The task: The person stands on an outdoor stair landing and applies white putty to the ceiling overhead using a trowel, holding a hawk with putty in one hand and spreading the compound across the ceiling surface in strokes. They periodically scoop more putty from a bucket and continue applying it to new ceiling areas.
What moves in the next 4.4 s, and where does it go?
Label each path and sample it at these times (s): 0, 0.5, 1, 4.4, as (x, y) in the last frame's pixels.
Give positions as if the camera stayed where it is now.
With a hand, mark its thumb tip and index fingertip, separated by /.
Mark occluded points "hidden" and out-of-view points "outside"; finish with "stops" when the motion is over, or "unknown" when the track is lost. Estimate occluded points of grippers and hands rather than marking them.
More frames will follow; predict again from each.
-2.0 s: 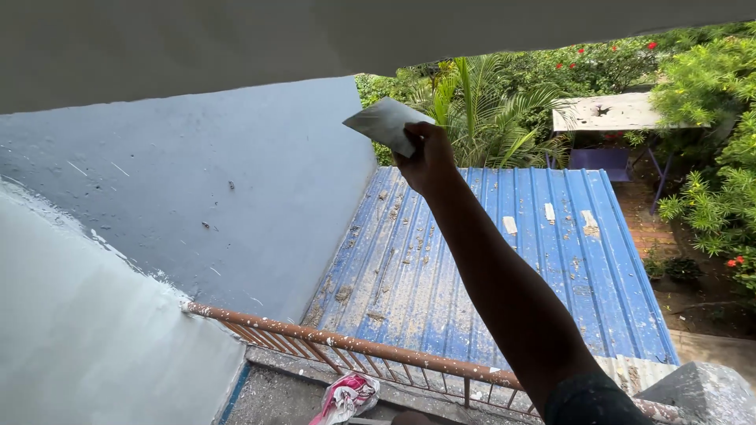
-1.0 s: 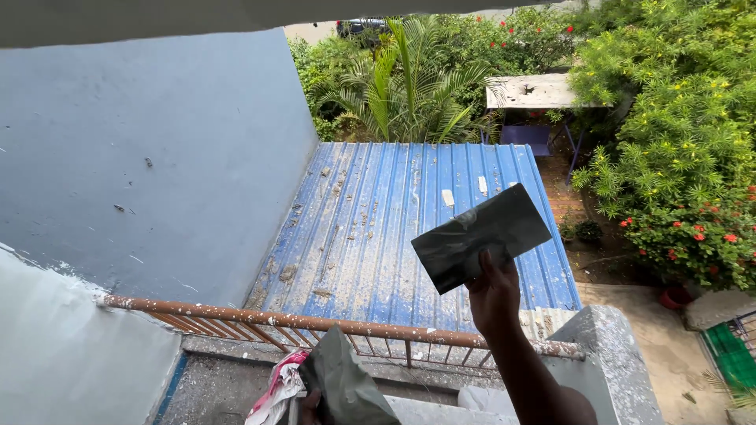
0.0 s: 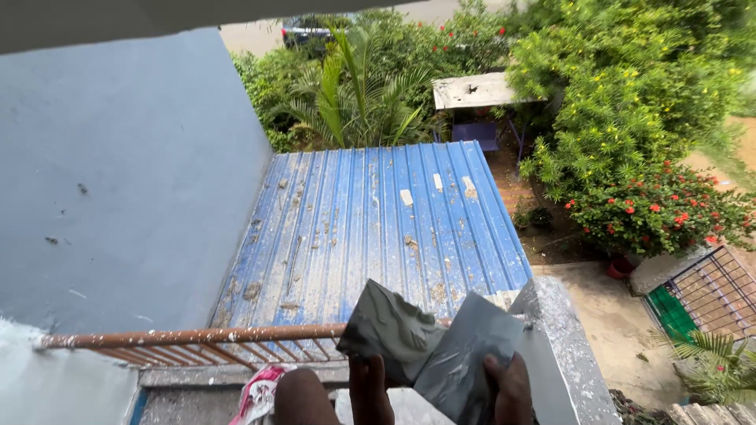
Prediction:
rectangular steel putty blade: (469, 358) (456, 359) (444, 361) (516, 317)
steel plate loaded with putty: (390, 332) (388, 365) (386, 389) (367, 337)

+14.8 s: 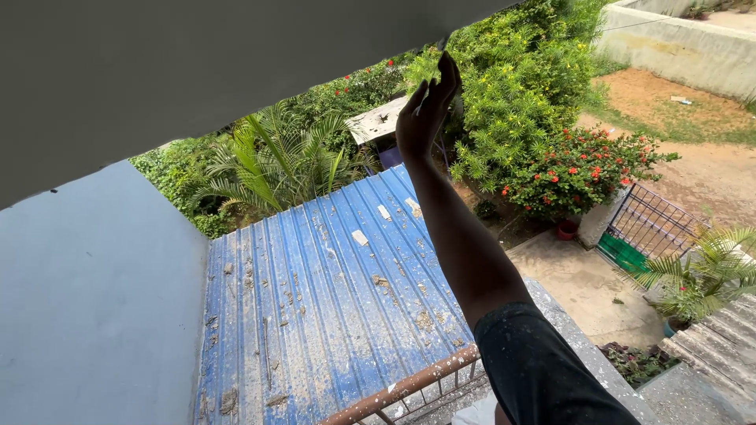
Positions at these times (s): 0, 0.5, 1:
rectangular steel putty blade: (442, 59) (398, 182) (408, 368)
right hand: (427, 80)/(445, 55) (406, 189)/(411, 176) (417, 394)/(416, 374)

